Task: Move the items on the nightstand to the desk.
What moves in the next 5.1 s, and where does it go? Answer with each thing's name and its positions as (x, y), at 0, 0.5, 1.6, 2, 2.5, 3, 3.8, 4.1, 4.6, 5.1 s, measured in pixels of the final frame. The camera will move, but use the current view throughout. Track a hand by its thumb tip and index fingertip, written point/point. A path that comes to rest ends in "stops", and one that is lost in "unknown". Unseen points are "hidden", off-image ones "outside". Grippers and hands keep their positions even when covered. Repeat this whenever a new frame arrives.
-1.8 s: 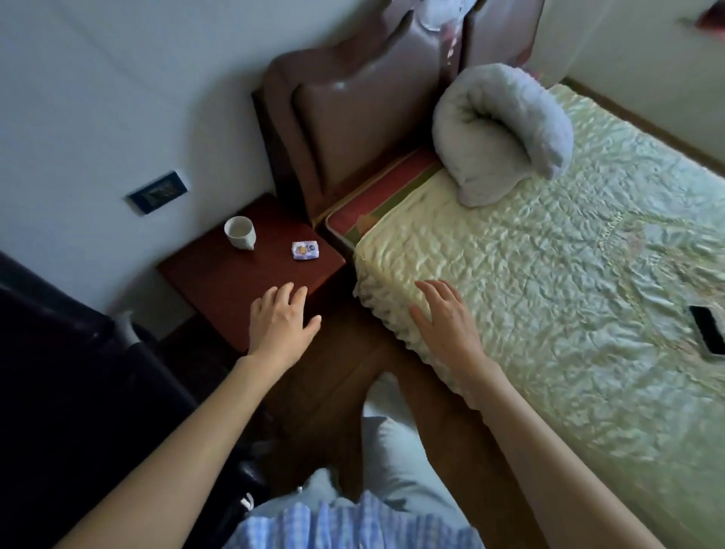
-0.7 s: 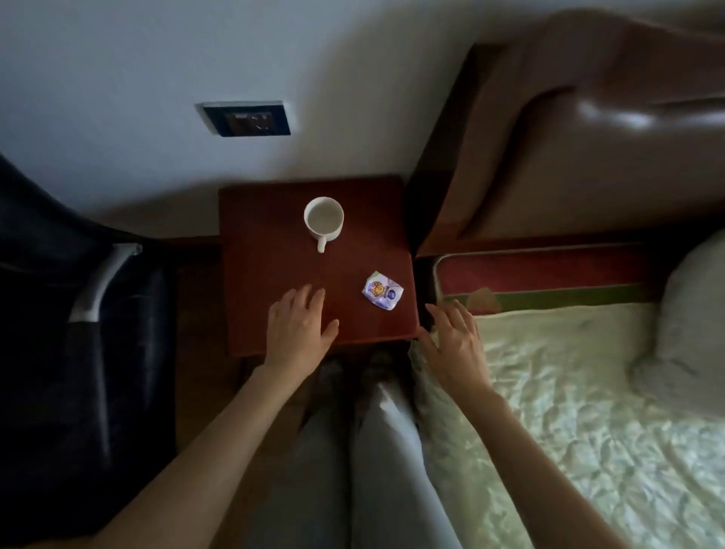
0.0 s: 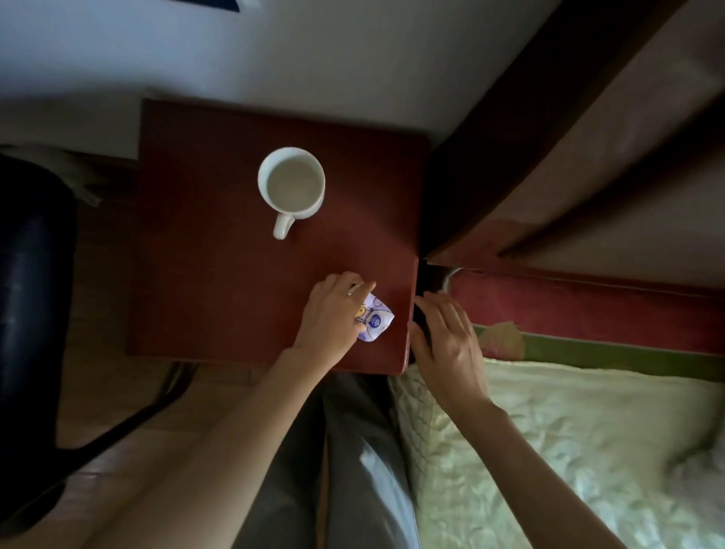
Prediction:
white ceramic mug: (292, 185) (292, 185) (286, 199) (241, 325) outside outside hidden hidden hidden hidden
small purple tissue pack: (372, 318) (291, 313) (153, 325) outside hidden hidden hidden hidden hidden hidden
left hand: (355, 332)/(366, 289) (281, 321)/(285, 304) (152, 328)/(137, 289) outside unknown
right hand: (417, 321)/(420, 302) (344, 283)/(349, 261) (286, 192)/(293, 192) (225, 331)/(240, 317) unknown

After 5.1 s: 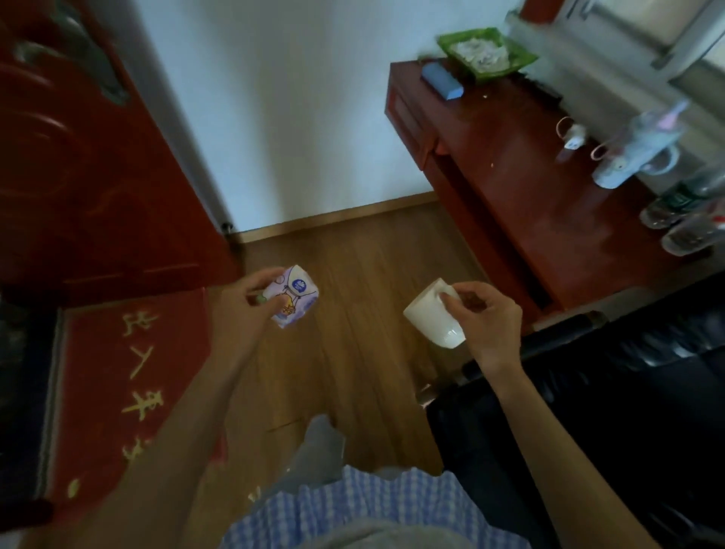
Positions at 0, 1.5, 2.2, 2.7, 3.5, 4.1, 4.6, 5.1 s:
white ceramic mug: (435, 314) (529, 135) (558, 120) (572, 124) (577, 120) (569, 126) (603, 157) (644, 199)
small purple tissue pack: (291, 295) (465, 117) (515, 96) (537, 108) (546, 114) stops
left hand: (285, 301)/(287, 268) (461, 112)/(471, 102) (514, 92)/(526, 85) (534, 105)/(542, 98) (542, 110)/(544, 107) (512, 137)/(523, 129) (497, 162)/(514, 154) (499, 161)/(516, 154)
right hand: (443, 296)/(449, 286) (541, 130)/(547, 125) (569, 120)/(576, 115) (581, 126)/(587, 122) (581, 124)/(589, 117) (580, 127)/(585, 125) (624, 154)/(622, 163) (652, 199)/(651, 211)

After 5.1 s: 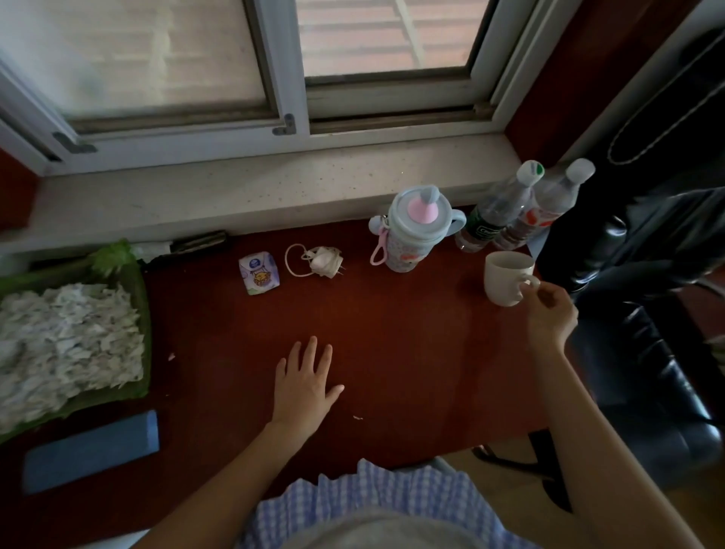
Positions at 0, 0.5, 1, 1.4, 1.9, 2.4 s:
white ceramic mug: (507, 278) (512, 282) (518, 291) (515, 280) (512, 264) (514, 267)
right hand: (526, 282)/(532, 285) (520, 304)/(525, 306) (523, 316)/(527, 322) (522, 306)/(528, 313) (519, 285)/(526, 297) (520, 292)/(518, 296)

